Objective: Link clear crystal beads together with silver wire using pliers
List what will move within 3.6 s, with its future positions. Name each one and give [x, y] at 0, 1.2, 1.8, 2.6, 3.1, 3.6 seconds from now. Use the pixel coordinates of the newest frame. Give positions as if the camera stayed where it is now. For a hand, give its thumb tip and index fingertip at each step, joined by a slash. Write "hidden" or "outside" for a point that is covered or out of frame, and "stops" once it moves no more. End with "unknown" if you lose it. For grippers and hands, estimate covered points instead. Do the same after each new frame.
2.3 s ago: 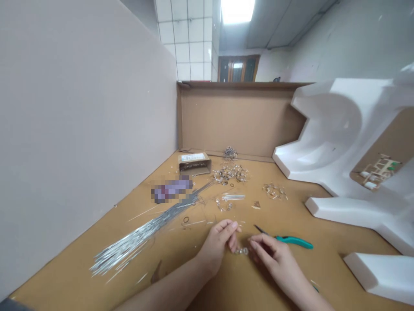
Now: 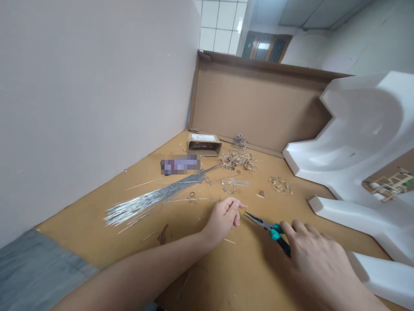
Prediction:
right hand: [290, 242]/[287, 240] [298, 239]/[292, 235] [298, 239]/[291, 235] [302, 240]/[294, 236] [298, 244]/[293, 242] [299, 240]/[291, 236]

